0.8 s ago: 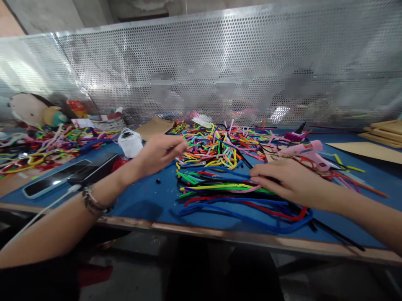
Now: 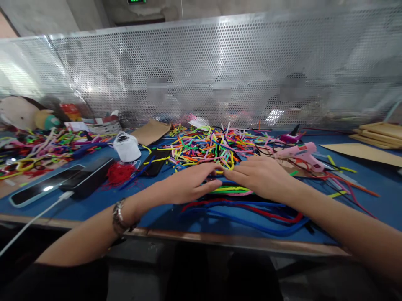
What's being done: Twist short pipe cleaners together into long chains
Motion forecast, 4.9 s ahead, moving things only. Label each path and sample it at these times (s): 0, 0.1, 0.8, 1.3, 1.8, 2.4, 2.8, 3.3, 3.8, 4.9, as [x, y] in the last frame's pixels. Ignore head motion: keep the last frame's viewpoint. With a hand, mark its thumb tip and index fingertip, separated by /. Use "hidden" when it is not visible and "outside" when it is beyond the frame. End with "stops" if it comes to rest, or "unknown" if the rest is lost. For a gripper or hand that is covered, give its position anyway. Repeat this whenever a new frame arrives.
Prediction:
blue pipe cleaner chain: [224, 180] hidden hidden hidden [226, 162] [229, 172] [225, 182] [224, 186] [227, 181] [187, 161]
left hand: [221, 181]/[224, 173] [224, 171]/[227, 168] [200, 156]/[201, 160] [202, 151]/[206, 160] [221, 165]/[224, 168] [226, 173]/[224, 185] [224, 189]/[217, 199] [227, 188]/[215, 201] [225, 182]/[216, 192] [226, 185]/[221, 186]
right hand: [233, 175]/[228, 177] [227, 168]/[224, 171] [212, 145]/[213, 142] [224, 134]/[220, 134] [240, 165]/[234, 163] [240, 175]/[235, 175] [236, 185]/[226, 187] [233, 188]/[226, 182] [232, 182]/[231, 187] [229, 183]/[237, 195]

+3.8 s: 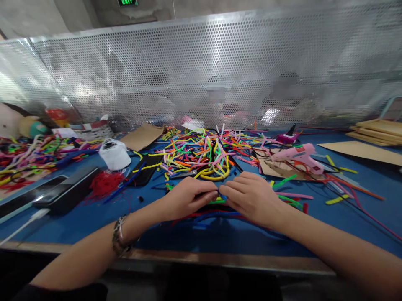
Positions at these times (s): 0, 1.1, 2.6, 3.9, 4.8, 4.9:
blue pipe cleaner chain: [219, 192] [172, 172] [169, 174] [220, 197] [221, 201] [221, 201]
left hand: [217, 194]/[207, 205] [216, 200]/[212, 200] [216, 196]/[212, 194] [217, 199]/[203, 208] [218, 201]/[203, 214] [219, 199]/[203, 213]
right hand: [223, 194]/[224, 199] [220, 197]/[229, 211] [224, 193]/[219, 198] [232, 198]/[223, 192] [229, 203]/[223, 199] [227, 205]/[229, 206]

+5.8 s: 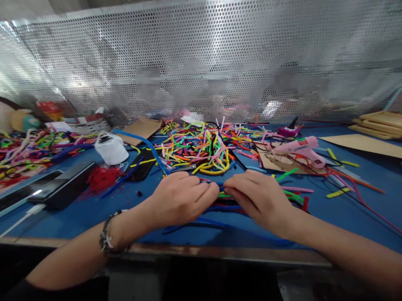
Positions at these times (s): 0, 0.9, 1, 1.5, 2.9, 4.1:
blue pipe cleaner chain: [163, 170] [168, 171] [167, 171] [167, 172] [168, 169] [216, 182]
left hand: [215, 191]/[206, 195] [217, 194]/[201, 204] [217, 196]/[206, 202] [218, 200]/[211, 202] [215, 201]/[212, 198] [218, 180]/[208, 196]
right hand: [228, 188]/[225, 194] [223, 198]/[237, 207] [221, 202]/[239, 210] [225, 203]/[242, 212] [226, 202]/[240, 217] [225, 183]/[222, 177]

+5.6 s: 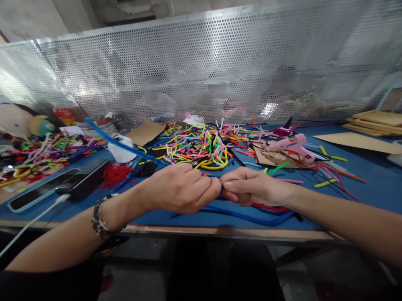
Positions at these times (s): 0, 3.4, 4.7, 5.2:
blue pipe cleaner chain: [162, 164] [240, 167] stops
left hand: [214, 189]/[208, 188] [208, 161]/[203, 163] [263, 139]/[264, 135] [263, 138]/[263, 134]
right hand: [223, 185]/[234, 200] [324, 185]/[314, 184] [214, 203]/[212, 193] [215, 199]/[212, 191]

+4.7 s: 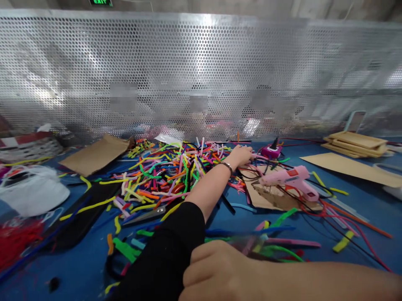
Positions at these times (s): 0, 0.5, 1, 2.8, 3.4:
left hand: [251, 163]/[251, 158] [251, 162]/[251, 156] [248, 145]/[247, 139] [235, 149]/[233, 146] [227, 158]/[226, 155]
right hand: outside outside [196, 229]/[183, 240] outside outside

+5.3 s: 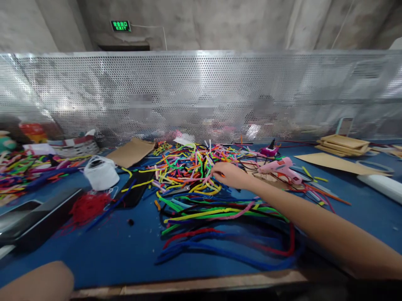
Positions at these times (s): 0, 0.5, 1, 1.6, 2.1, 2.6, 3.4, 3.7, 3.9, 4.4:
right hand: [213, 174]/[211, 178] [186, 165]/[187, 161] [189, 150]/[190, 147] [218, 161]/[219, 162] [228, 180]/[222, 182] [233, 179]/[226, 184] [230, 182]/[222, 178] [229, 183]/[222, 180] [229, 183]/[221, 183] [229, 185]/[221, 185]

